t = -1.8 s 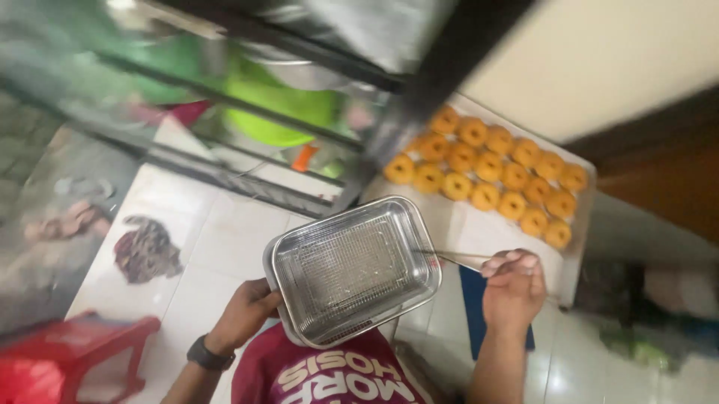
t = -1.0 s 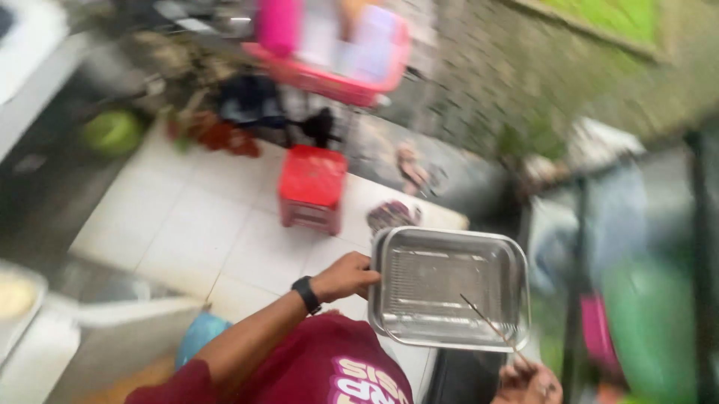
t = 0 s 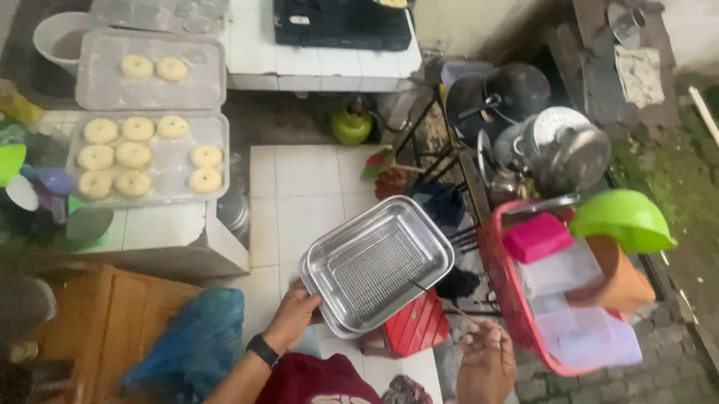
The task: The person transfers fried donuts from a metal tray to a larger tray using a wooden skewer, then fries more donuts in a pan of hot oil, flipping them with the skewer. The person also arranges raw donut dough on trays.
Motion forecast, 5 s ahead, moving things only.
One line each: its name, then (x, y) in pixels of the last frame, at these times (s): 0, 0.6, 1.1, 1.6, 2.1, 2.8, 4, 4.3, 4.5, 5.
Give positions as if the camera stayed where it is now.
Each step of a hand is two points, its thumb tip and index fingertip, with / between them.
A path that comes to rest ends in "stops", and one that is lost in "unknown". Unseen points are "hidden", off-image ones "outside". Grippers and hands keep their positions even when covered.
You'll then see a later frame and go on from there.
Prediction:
metal strainer tray: (376, 266) (313, 97) (307, 24) (297, 1) outside outside stops
wooden skewer: (443, 303) (371, 134) (400, 38) outside outside outside outside outside outside outside
left hand: (324, 296)/(333, 285) (298, 147)/(301, 148) (307, 68)/(305, 70) (307, 45)/(301, 47) (300, 14)/(300, 18) (301, 12)/(301, 24) (298, 62)/(293, 72) (297, 65)/(294, 74) (300, 69)/(293, 77) (298, 74)/(290, 84)
right hand: (496, 332)/(490, 327) (411, 138)/(403, 139) (426, 38)/(421, 40) outside outside outside outside outside outside outside

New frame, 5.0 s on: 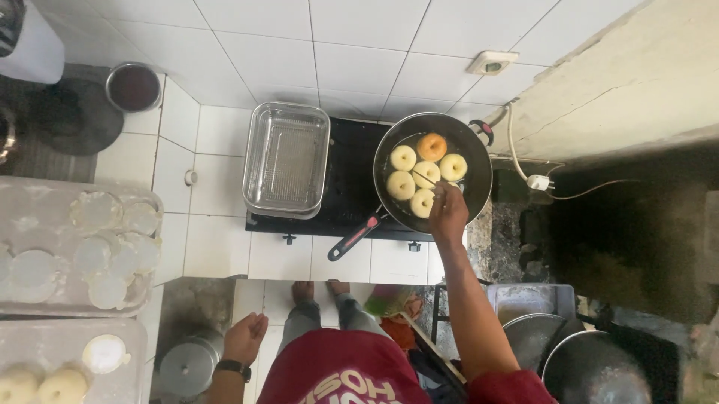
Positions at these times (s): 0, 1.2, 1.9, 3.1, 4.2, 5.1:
wooden skewer: (425, 178) (427, 214) (434, 203) (461, 196) (468, 190) (446, 220)
frying donut: (453, 167) (453, 167) (453, 167) (453, 167) (467, 151) (453, 159)
left hand: (266, 320)/(258, 315) (269, 322)/(259, 318) (270, 323)/(267, 330) (274, 321)/(264, 315) stops
right hand: (441, 192)/(438, 184) (451, 220)/(444, 218) (454, 220)/(450, 212) (485, 215)/(478, 209) (468, 209)/(468, 199) (445, 239)/(444, 229)

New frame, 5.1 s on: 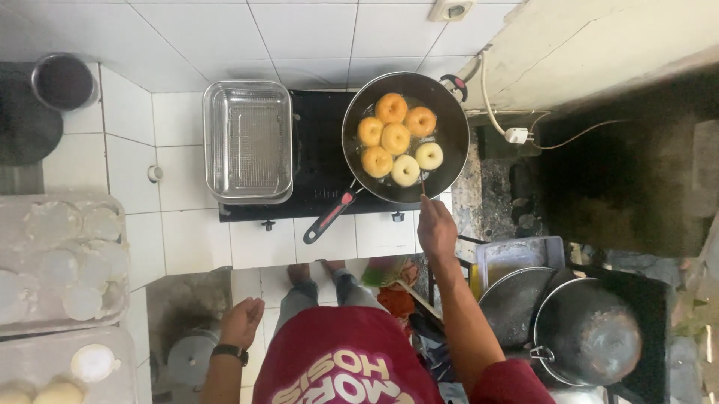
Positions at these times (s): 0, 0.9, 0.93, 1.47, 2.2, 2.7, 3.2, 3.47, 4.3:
wooden skewer: (424, 186) (399, 197) (399, 197) (423, 181) (425, 181) (440, 151) (441, 151) (426, 150) (417, 138)
frying donut: (428, 156) (428, 156) (428, 156) (428, 156) (428, 156) (428, 156) (428, 156) (428, 156) (421, 129)
frying donut: (406, 171) (406, 171) (406, 171) (420, 159) (430, 152) (427, 145) (421, 162) stops
left hand: (263, 307)/(255, 301) (281, 269)/(281, 260) (286, 265)/(283, 255) (320, 233)/(316, 217) stops
right hand: (425, 206)/(423, 196) (401, 218)/(399, 207) (401, 217)/(398, 207) (419, 212)/(417, 200) (421, 204)/(419, 193) (438, 173)/(436, 167) (451, 161)/(449, 159) (435, 160)/(432, 156) (421, 143)/(421, 138)

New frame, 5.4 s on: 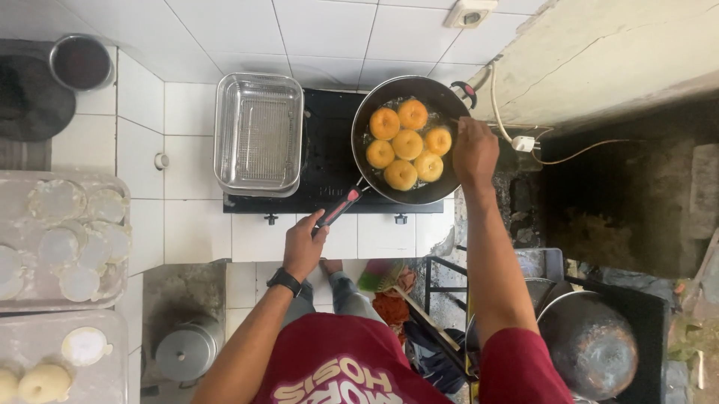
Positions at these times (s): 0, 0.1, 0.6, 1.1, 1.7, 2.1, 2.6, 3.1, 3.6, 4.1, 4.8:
wooden skewer: (452, 119) (460, 122) (442, 193) (429, 198) (428, 195) (418, 213) (410, 226) (427, 224) (432, 194) (433, 193) (440, 195)
left hand: (325, 227)/(323, 211) (325, 227)/(322, 210) (326, 228)/(320, 211) (325, 236)/(313, 216) (321, 253)/(312, 230) (322, 249)/(317, 227) (314, 253)/(312, 231) (319, 255)/(316, 233) (321, 250)/(316, 229) (321, 247)/(315, 228) (319, 239)/(312, 221)
right hand: (460, 123)/(460, 120) (473, 130)/(470, 127) (458, 213)/(458, 205) (443, 206)/(439, 199) (440, 200)/(435, 194) (432, 230)/(429, 219) (428, 245)/(427, 232) (440, 244)/(441, 231) (434, 211)/(435, 202) (436, 213)/(438, 203) (445, 215)/(448, 200)

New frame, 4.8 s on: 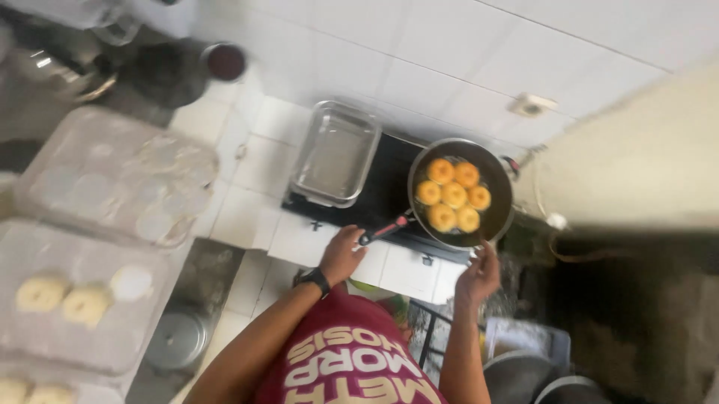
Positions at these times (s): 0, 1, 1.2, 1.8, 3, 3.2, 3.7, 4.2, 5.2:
wooden skewer: (481, 238) (361, 185) hidden hidden hidden hidden hidden hidden hidden
left hand: (366, 247)/(363, 230) (333, 268)/(323, 256) (320, 278)/(307, 265) (271, 306)/(263, 293) outside outside outside outside outside
right hand: (481, 256)/(488, 243) (361, 197)/(361, 188) (351, 194)/(351, 185) (358, 184)/(378, 157) (111, 383)/(121, 360) (115, 379)/(119, 364) outside outside outside/(113, 403)

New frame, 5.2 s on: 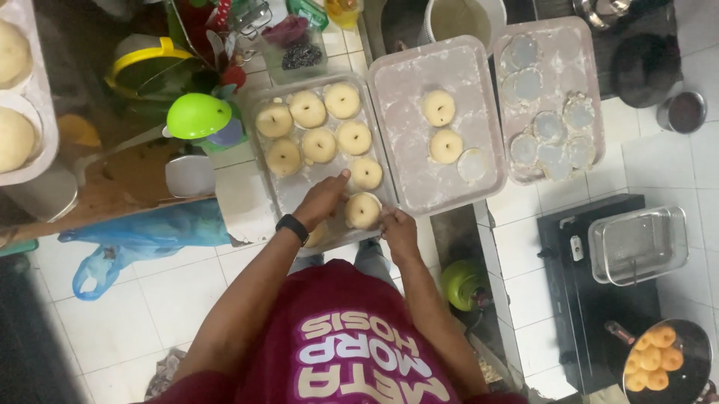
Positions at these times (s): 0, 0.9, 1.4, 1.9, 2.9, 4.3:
raw dough ring: (363, 210) (434, 182) (423, 182) stops
raw dough ring: (365, 173) (365, 173) (365, 173) (365, 173) (366, 172) (367, 199)
left hand: (349, 171)/(346, 188) (298, 202)/(311, 202) (255, 178)/(266, 177) (258, 141)/(265, 147) (340, 165)/(345, 176) (338, 160)/(347, 170)
right hand: (384, 216)/(378, 212) (455, 190)/(452, 185) (403, 188)/(400, 181) (318, 143)/(318, 135) (391, 161)/(383, 149) (369, 115)/(363, 112)

